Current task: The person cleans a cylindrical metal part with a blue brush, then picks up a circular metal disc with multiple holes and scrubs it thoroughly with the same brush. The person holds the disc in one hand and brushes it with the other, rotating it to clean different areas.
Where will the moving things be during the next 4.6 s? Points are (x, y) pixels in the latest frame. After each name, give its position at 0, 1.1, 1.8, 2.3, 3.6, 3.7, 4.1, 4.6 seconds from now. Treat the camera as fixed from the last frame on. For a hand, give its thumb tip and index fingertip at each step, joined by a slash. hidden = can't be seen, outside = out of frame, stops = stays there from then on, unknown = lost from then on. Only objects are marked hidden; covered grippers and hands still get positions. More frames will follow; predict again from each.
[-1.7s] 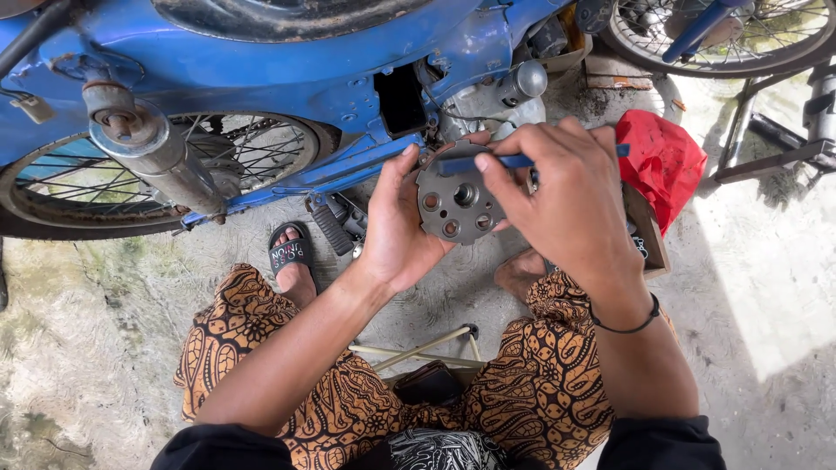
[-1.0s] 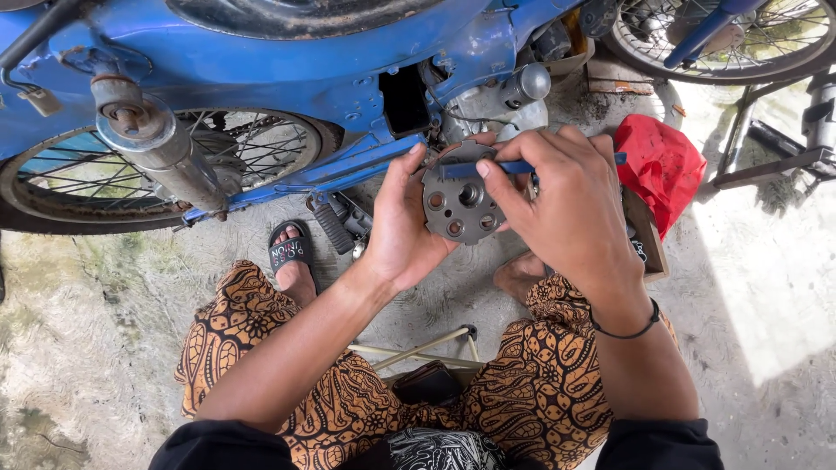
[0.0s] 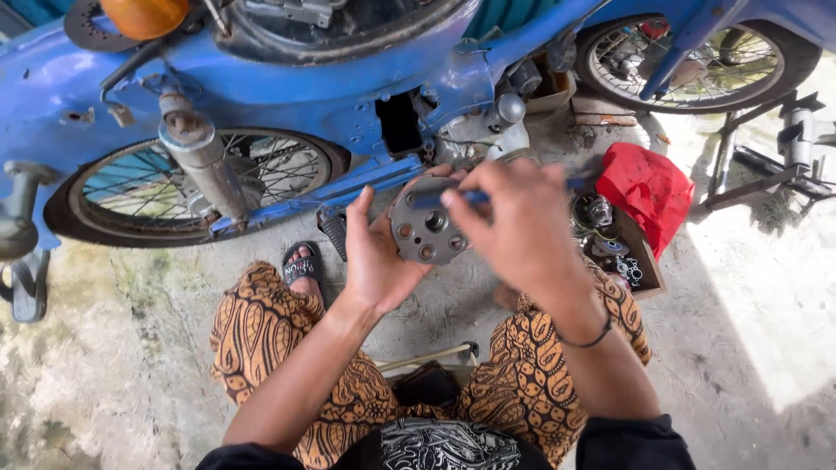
round metal disc with holes: (435, 221) (443, 365) (426, 407) (417, 403) (414, 384) (411, 385) (430, 385) (425, 380)
blue brush: (494, 193) (503, 374) (487, 393) (476, 381) (481, 358) (474, 370) (473, 392) (463, 395)
left hand: (370, 185)/(436, 173) (368, 347)/(449, 307) (346, 400)/(428, 346) (346, 390)/(421, 347) (344, 382)/(416, 335) (345, 384)/(413, 333) (364, 382)/(428, 334) (359, 376)/(426, 325)
right hand: (447, 202)/(463, 198) (450, 377)/(472, 371) (435, 396)/(460, 384) (428, 382)/(451, 380) (434, 364)/(457, 361) (431, 369)/(451, 367) (436, 396)/(453, 388) (420, 398)/(437, 389)

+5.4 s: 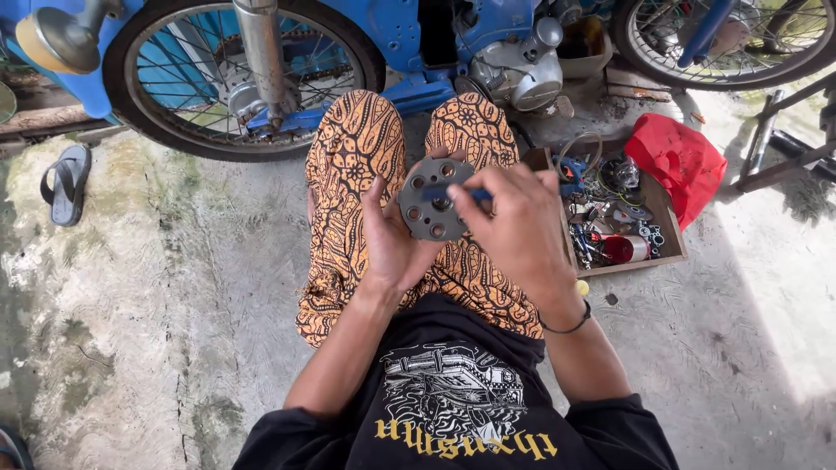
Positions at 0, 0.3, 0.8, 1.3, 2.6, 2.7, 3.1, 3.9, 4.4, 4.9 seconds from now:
blue brush: (496, 192) (482, 205) (506, 184) (505, 191) (491, 189) (478, 206) (476, 213) (479, 204) (483, 200) (506, 179)
left hand: (377, 174)/(443, 148) (378, 181)/(438, 155) (378, 181)/(440, 155) stops
right hand: (450, 191)/(466, 192) (442, 200)/(459, 204) (463, 182)/(478, 186) (459, 189)/(475, 192) (450, 190)/(465, 194) (438, 201)/(454, 205) (438, 207)/(453, 209) (439, 203)/(457, 202) (443, 201)/(459, 203) (460, 180)/(479, 184)

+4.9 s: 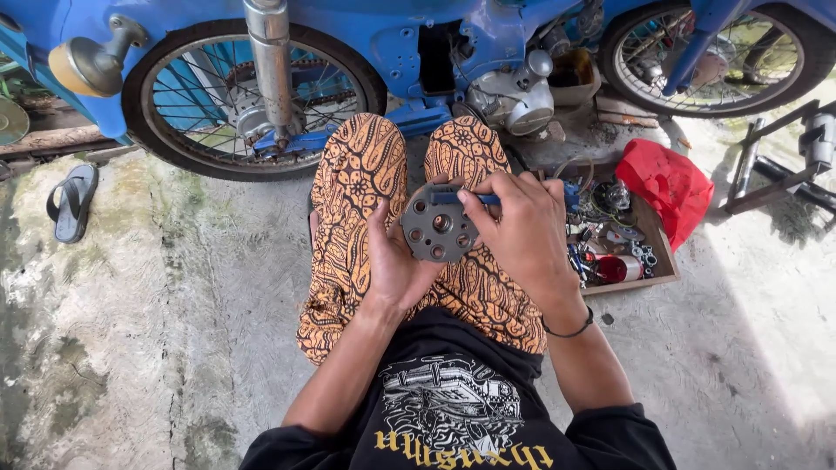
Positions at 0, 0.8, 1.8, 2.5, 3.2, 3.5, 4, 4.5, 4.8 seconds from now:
blue brush: (500, 198) (495, 198) (481, 231) (475, 223) (501, 210) (492, 210) (500, 208) (493, 213) (501, 212)
right hand: (457, 199)/(475, 203) (448, 198)/(467, 201) (443, 227)/(459, 226) (437, 221)/(455, 221) (457, 211)/(475, 210) (450, 216)/(467, 216) (458, 209)/(475, 211) (453, 212)/(470, 214) (461, 214)/(476, 216)

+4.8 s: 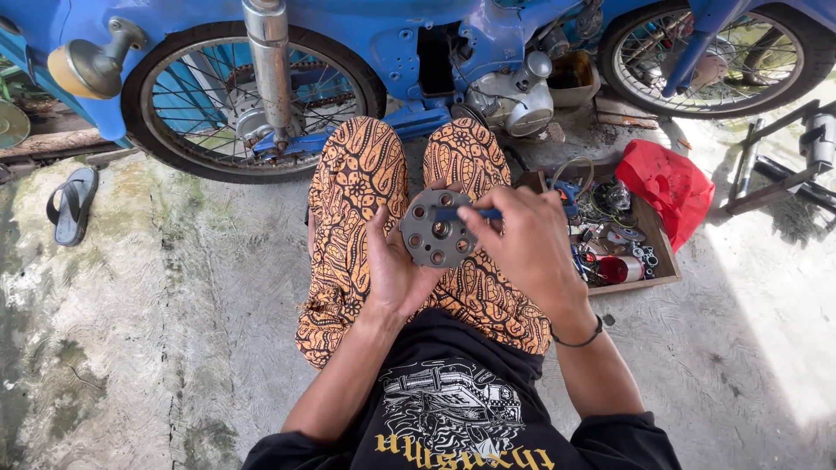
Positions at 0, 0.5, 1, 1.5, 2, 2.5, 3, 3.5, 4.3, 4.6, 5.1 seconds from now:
round metal disc with holes: (440, 228) (440, 225) (439, 226) (441, 227) (440, 230) (440, 228) (441, 229) (440, 230) (417, 222) stops
blue brush: (500, 213) (497, 215) (482, 228) (476, 233) (476, 227) (488, 212) (496, 206) (496, 210) (471, 225) (475, 231) (475, 212)
left hand: (381, 204)/(440, 185) (381, 200)/(440, 180) (380, 201)/(441, 181) (384, 203)/(442, 187) (385, 205)/(441, 188) (384, 204)/(440, 193) (380, 202)/(438, 196) (382, 203)/(440, 190) (369, 203)/(415, 181) stops
right hand: (460, 215)/(475, 217) (452, 216)/(471, 218) (441, 227)/(459, 229) (437, 230)/(454, 232) (439, 225)/(454, 227) (447, 215)/(464, 217) (454, 204)/(470, 210) (455, 206)/(471, 210) (464, 219)/(462, 221) (481, 233)/(470, 223) (479, 234)/(469, 219)

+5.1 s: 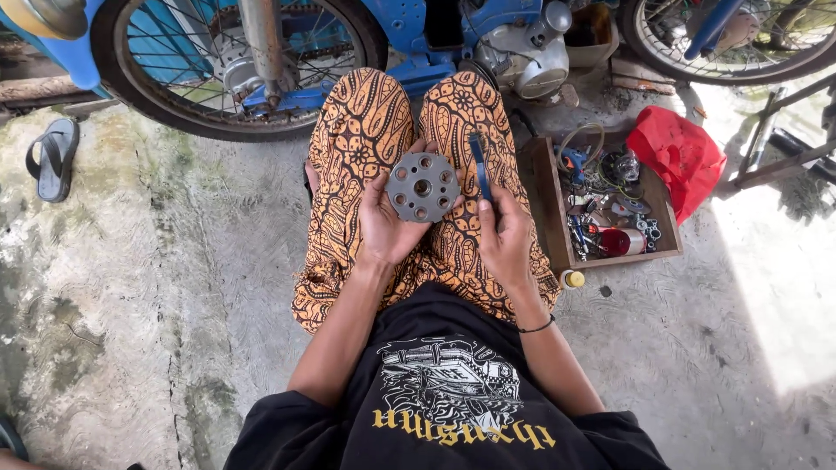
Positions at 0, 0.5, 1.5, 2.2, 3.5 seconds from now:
round metal disc with holes: (422, 188) (434, 203) (424, 180) (427, 174) (424, 157)
blue brush: (483, 180) (489, 196) (472, 167) (481, 203) (446, 185)
left hand: (386, 175)/(423, 141) (394, 194)/(431, 154) (379, 161)/(427, 147) (384, 159)/(430, 145) (388, 150)/(428, 135)
right hand: (486, 204)/(476, 188) (470, 206)/(469, 193) (462, 188)/(453, 190) (483, 222)/(488, 203) (455, 204)/(458, 199)

